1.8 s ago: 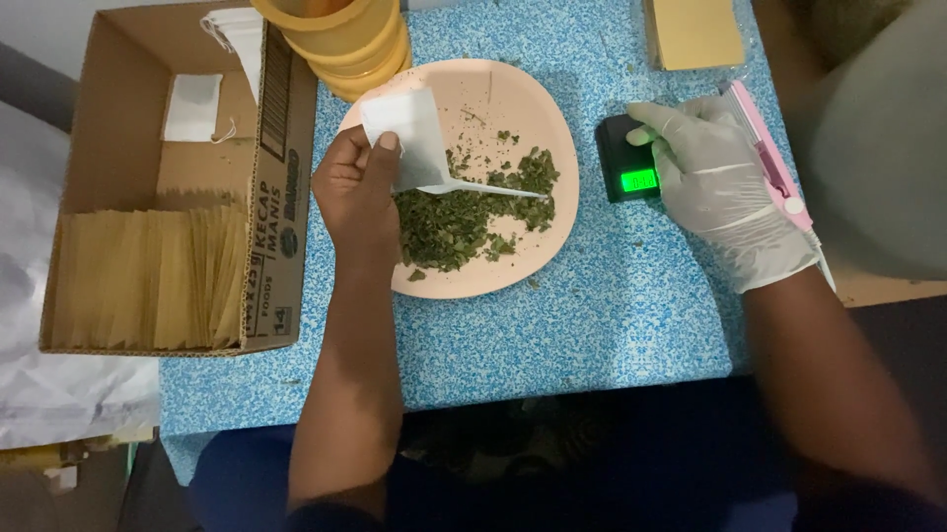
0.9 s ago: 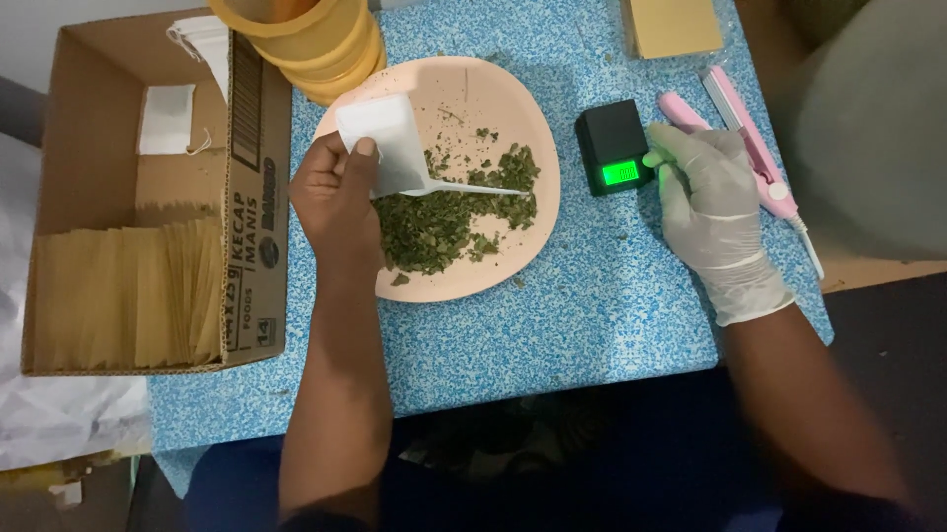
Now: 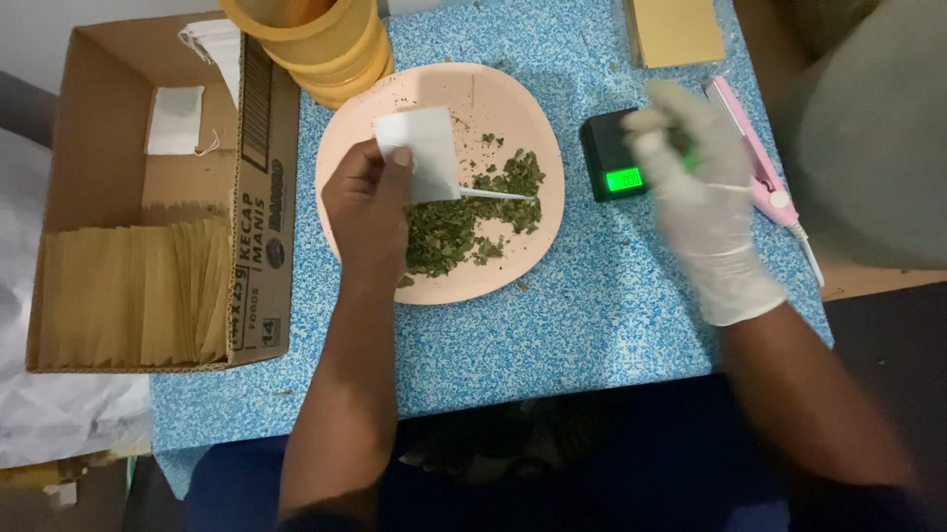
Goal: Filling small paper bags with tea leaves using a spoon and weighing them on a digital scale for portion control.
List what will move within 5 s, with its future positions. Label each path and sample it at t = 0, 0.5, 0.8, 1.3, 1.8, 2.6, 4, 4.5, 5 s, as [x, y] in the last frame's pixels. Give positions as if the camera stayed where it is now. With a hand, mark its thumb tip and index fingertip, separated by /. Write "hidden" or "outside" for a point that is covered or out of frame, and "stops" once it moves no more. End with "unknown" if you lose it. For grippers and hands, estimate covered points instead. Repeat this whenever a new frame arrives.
white paper tea bag: [419, 152] [408, 147] [425, 144] [620, 93] [629, 121] [611, 132] stops
left hand: [403, 155]/[408, 147] [392, 150]/[399, 149] [408, 157]/[406, 138] [399, 149]/[404, 131] [398, 152]/[403, 135] [366, 145]/[369, 129] [354, 145]/[355, 126] stops
right hand: [642, 130]/[647, 87] [437, 158]/[444, 102] [454, 152]/[454, 94] [644, 104]/[671, 35] [644, 123]/[665, 63] [621, 79]/[620, 46] [463, 159]/[460, 140] [461, 160]/[461, 142] [458, 165]/[462, 143]

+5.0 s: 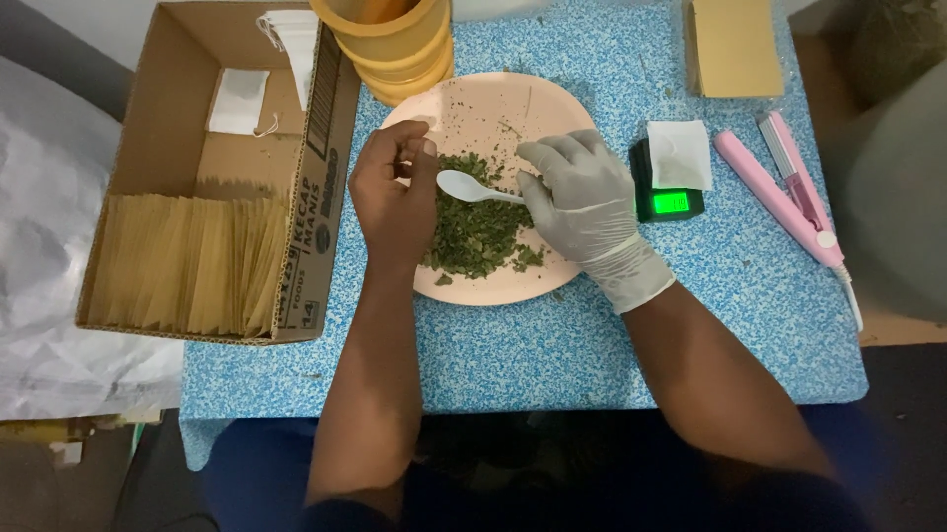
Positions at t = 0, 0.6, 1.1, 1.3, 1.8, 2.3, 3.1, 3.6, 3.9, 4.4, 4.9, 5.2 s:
white paper tea bag: [679, 155] [679, 155] [679, 155] [683, 155] [683, 154] [585, 122] [372, 145] [375, 153] [389, 155] [395, 158] [403, 159] [404, 159]
white plastic spoon: [493, 194] [493, 194] [493, 194] [493, 194] [493, 194] [493, 194] [489, 191] [512, 162] [548, 141] [526, 161] [531, 166] [533, 166]
left hand: [422, 143]/[426, 125] [424, 144]/[428, 125] [431, 145]/[432, 128] [431, 148]/[433, 129] [429, 147]/[433, 128] [446, 154]/[441, 117] [377, 130]/[379, 115] [379, 135]/[388, 125] [390, 137]/[398, 127] [393, 138]/[405, 131] [400, 140]/[406, 131] [400, 139]/[412, 137]
right hand: [516, 172]/[522, 151] [516, 174]/[521, 154] [696, 122]/[676, 105] [692, 120]/[666, 112] [681, 120]/[665, 110] [619, 94]/[596, 83] [488, 196]/[500, 184] [514, 151]/[526, 163] [582, 135]/[580, 152] [572, 157]/[557, 170] [536, 157]/[538, 162] [540, 155]/[540, 154]

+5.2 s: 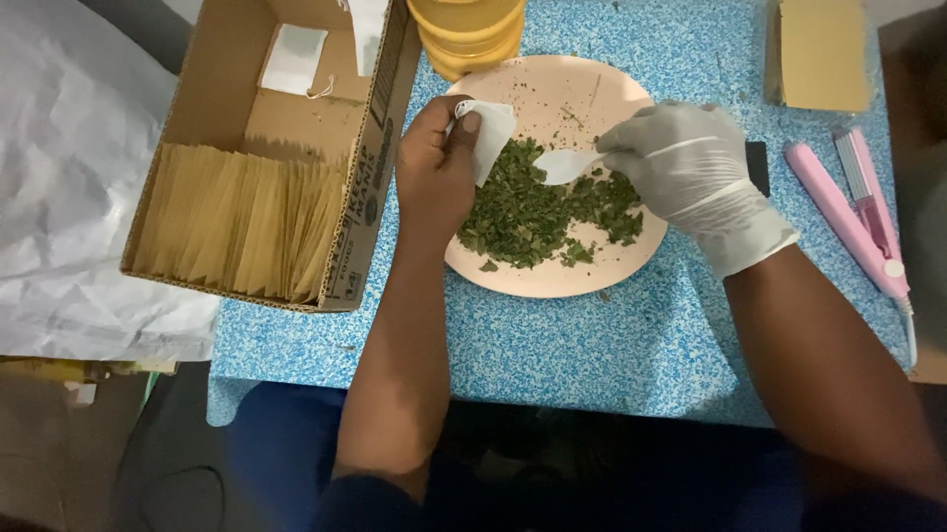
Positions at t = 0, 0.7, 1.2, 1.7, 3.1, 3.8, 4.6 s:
white paper tea bag: [487, 137] [488, 139] [493, 140] [512, 159] [531, 157] [495, 136] [505, 136]
white plastic spoon: [590, 158] [595, 159] [598, 160] [612, 102] [566, 108] [589, 122] [579, 170]
left hand: [469, 116]/[480, 114] [472, 121]/[478, 112] [464, 113]/[489, 118] [500, 136]/[510, 145] [508, 133]/[528, 111] [463, 104]/[483, 124] [473, 106]/[490, 122]
right hand: [604, 148]/[601, 147] [611, 149]/[606, 149] [612, 159]/[612, 147] [630, 89]/[630, 80] [669, 80]/[625, 108] [610, 117]/[604, 121] [773, 150]/[749, 124]

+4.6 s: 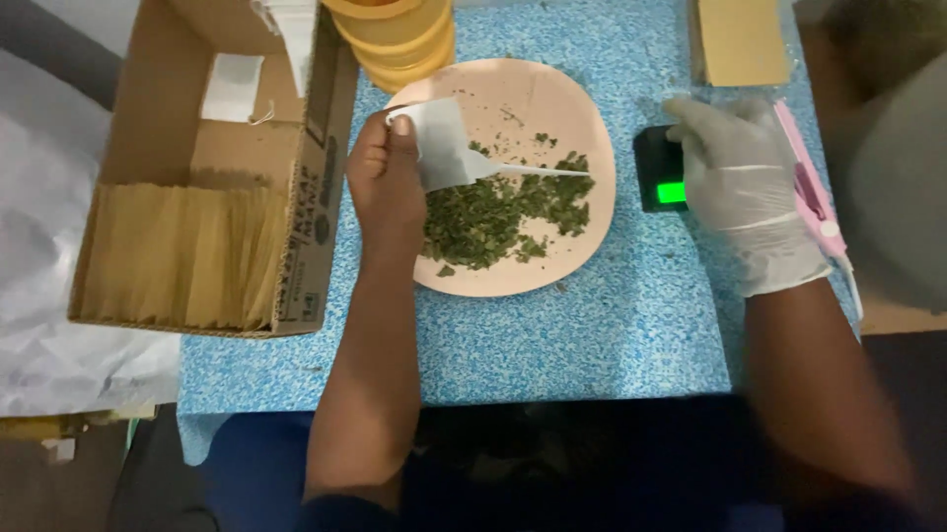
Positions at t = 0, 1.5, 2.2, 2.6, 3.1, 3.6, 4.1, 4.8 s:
white paper tea bag: [435, 143] [463, 153] [499, 163] [512, 152] [508, 147] [507, 141] [637, 92] [706, 100]
left hand: [398, 118]/[420, 132] [418, 129]/[443, 135] [465, 139]/[479, 128] [463, 135]/[481, 131] [485, 157]/[485, 149] [485, 156]/[483, 135] [450, 135]/[458, 125] [459, 139]/[461, 124]
right hand: [696, 130]/[671, 108] [540, 155]/[544, 108] [511, 173]/[532, 115] [518, 163]/[543, 103] [526, 165]/[542, 104] [531, 168]/[547, 102] [647, 126]/[684, 55] [717, 125]/[753, 62]

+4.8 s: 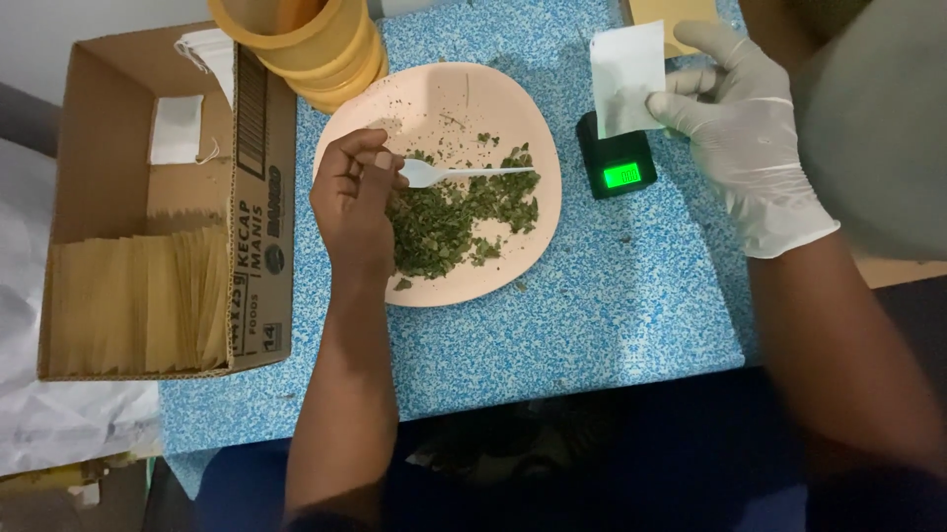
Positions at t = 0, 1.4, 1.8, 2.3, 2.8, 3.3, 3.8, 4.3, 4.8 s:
white paper tea bag: [629, 80] [620, 120] [620, 120] [620, 120] [620, 120] [617, 120] [616, 101] [466, 132] [392, 131]
left hand: [382, 154]/[385, 138] [386, 155]/[387, 139] [388, 155]/[389, 141] [387, 154]/[389, 141] [387, 154]/[388, 140] [387, 155]/[389, 141] [400, 159]/[400, 141] [424, 177]/[421, 133] [395, 158]/[380, 134]
right hand: [650, 102]/[676, 32] [699, 95]/[699, 56] [711, 87]/[717, 44] [715, 82]/[719, 45] [672, 95]/[688, 67] [641, 111]/[655, 85] [654, 105]/[664, 55] [517, 136]/[506, 74] [594, 90]/[587, 51]

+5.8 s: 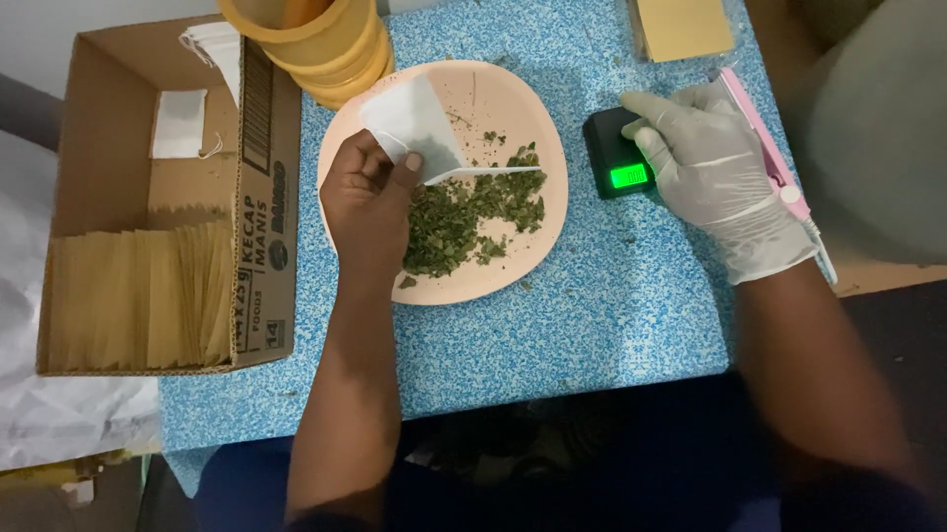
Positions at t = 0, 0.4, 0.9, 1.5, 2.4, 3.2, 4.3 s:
white paper tea bag: [413, 129] [412, 130] [412, 129] [419, 131] [453, 144] [499, 128] [626, 123]
left hand: [413, 157]/[399, 128] [412, 158]/[397, 128] [413, 158]/[400, 129] [419, 158]/[408, 133] [449, 166]/[432, 139] [451, 173]/[442, 136] [434, 166]/[426, 131]
right hand: [646, 130]/[630, 101] [644, 129]/[626, 103] [689, 107]/[671, 69] [676, 159]/[664, 120] [552, 160]/[554, 102] [529, 142]/[541, 64] [682, 108]/[681, 64]

